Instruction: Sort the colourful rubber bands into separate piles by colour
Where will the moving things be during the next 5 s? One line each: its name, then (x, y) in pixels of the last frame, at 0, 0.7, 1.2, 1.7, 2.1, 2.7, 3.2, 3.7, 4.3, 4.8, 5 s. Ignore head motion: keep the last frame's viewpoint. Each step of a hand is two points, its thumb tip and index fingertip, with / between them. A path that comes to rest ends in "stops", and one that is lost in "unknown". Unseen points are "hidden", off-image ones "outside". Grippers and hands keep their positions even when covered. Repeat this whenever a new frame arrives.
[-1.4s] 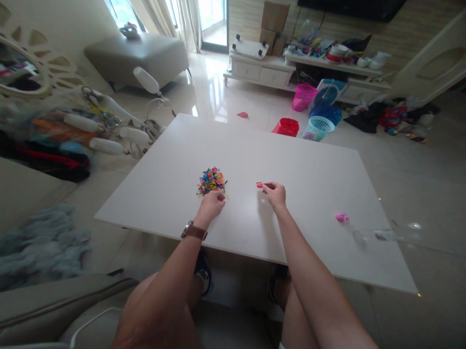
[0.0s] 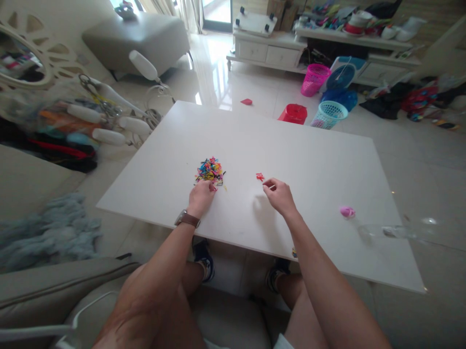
red rubber band: hidden hidden hidden hidden hidden hidden hidden hidden (239, 185) (259, 177) (260, 176)
left hand: (213, 189)/(214, 190) (211, 184)/(213, 187) (211, 184)/(214, 181) (253, 177)/(252, 177) (253, 180)/(254, 174) (215, 185)/(218, 183) (211, 189)/(215, 189) (216, 177)/(216, 179) (242, 183)/(238, 184) (247, 187)/(244, 186) (249, 188)/(247, 188)
right hand: (264, 187)/(262, 188) (259, 189)/(256, 191) (257, 190)/(254, 192) (261, 198)/(259, 198) (262, 195)/(259, 196) (257, 193)/(255, 195) (257, 194)/(255, 195) (257, 195)/(254, 195) (246, 188)/(243, 184) (258, 177)/(259, 178) (263, 176)/(261, 175)

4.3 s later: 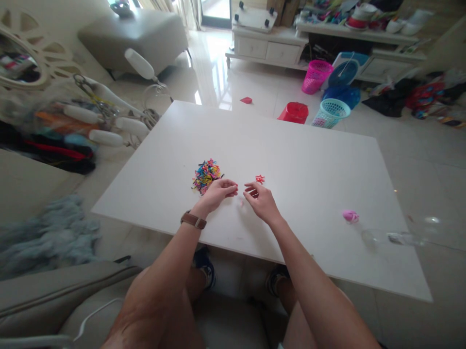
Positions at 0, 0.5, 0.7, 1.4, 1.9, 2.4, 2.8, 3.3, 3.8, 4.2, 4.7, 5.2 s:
red rubber band: (237, 189) (259, 180) (260, 179) hidden hidden hidden hidden hidden hidden hidden hidden hidden
pale pink rubber band: (243, 204) (243, 204) (243, 204) (245, 198) (246, 195) (245, 197) (248, 196) (253, 203) (253, 209) stops
left hand: (241, 187)/(237, 188) (246, 191)/(242, 189) (247, 191)/(246, 191) (259, 181)/(255, 181) (246, 194)/(243, 192) (245, 197)/(244, 199) (251, 193)/(249, 195) (207, 197)/(210, 194) (208, 197)/(209, 196) (209, 193)/(208, 191) (242, 198)/(240, 189) (248, 199)/(245, 191)
right hand: (245, 192)/(242, 188) (258, 180)/(258, 181) (262, 179)/(261, 177) (269, 190)/(266, 189) (261, 197)/(258, 197) (253, 197)/(251, 198) (251, 195)/(250, 198) (254, 206)/(253, 202) (257, 202)/(254, 199) (263, 198)/(261, 197) (244, 199)/(243, 193) (246, 194)/(246, 197)

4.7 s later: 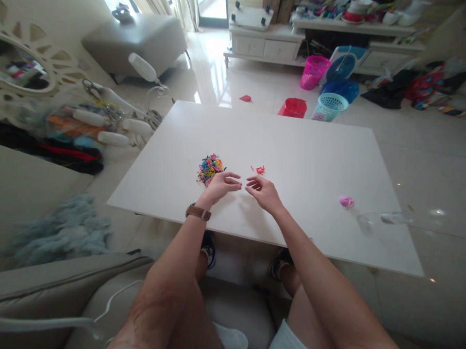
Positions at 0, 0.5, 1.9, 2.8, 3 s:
left hand: (243, 187)/(241, 179) (250, 187)/(247, 181) (205, 189)/(207, 188) (221, 186)/(226, 188) (222, 185)/(224, 189)
right hand: (246, 188)/(244, 183) (247, 183)/(248, 186) (255, 195)/(256, 192) (262, 190)/(260, 187) (264, 189)/(262, 187)

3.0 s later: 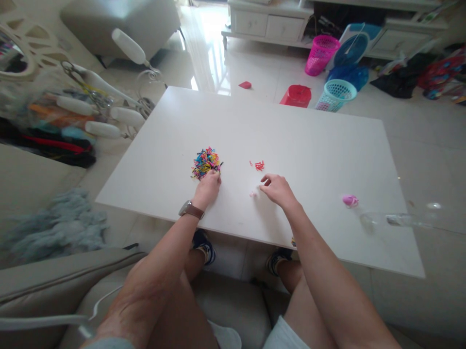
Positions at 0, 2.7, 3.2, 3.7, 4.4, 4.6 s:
left hand: (218, 181)/(221, 185) (202, 189)/(201, 184) unknown
right hand: (262, 187)/(260, 184) (253, 196)/(252, 194) stops

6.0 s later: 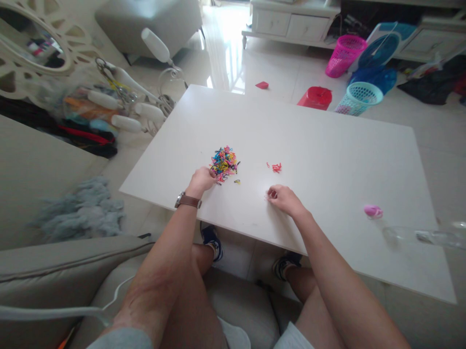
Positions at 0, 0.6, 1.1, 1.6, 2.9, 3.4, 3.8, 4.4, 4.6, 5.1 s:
yellow rubber band: (238, 183) (238, 183) (238, 183) (238, 183) hidden (267, 183) (284, 190) stops
black rubber band: (237, 180) (237, 180) (237, 180) (237, 180) hidden (264, 182) (260, 181) (259, 177) stops
left hand: (216, 182)/(217, 183) (216, 183)/(218, 180) (215, 182)/(218, 180) (214, 180)/(218, 179) (239, 184)/(241, 184) (267, 183)/(264, 184) (257, 182)/(259, 181) (253, 177)/(259, 175) (257, 178)/(260, 176) (264, 176)/(265, 168)
right hand: (269, 199)/(268, 197) (269, 199)/(267, 198) (268, 199)/(268, 197) (268, 200)/(268, 198) (269, 196)/(268, 194) (270, 184)/(267, 184) (288, 191)/(285, 191) (292, 185)/(288, 183) (291, 187)/(289, 186) (295, 189)/(292, 190)

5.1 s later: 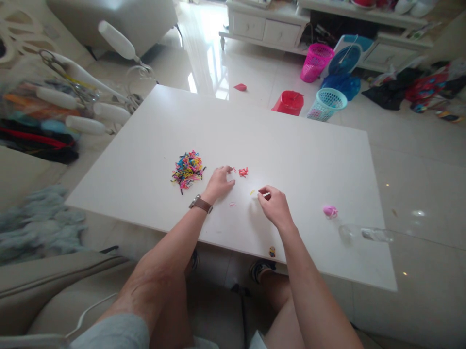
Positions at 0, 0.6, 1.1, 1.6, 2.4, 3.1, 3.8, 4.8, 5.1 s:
small clump of mixed rubber bands: hidden hidden hidden hidden hidden hidden (180, 171) (205, 174) (219, 179)
left hand: (233, 181)/(234, 172) (218, 173)/(217, 169) (214, 172)/(219, 166) (209, 177)/(214, 174) (212, 179)/(215, 180) (220, 192)/(225, 190) (180, 173)/(184, 169) (205, 173)/(202, 172) (218, 180)/(220, 174)
right hand: (259, 194)/(257, 195) (260, 193)/(257, 196) (255, 192)/(252, 194) (252, 192)/(249, 194) (242, 190)/(241, 188) (253, 191)/(252, 192) (222, 196)/(222, 199) (214, 182)/(217, 173) (216, 181)/(221, 177)

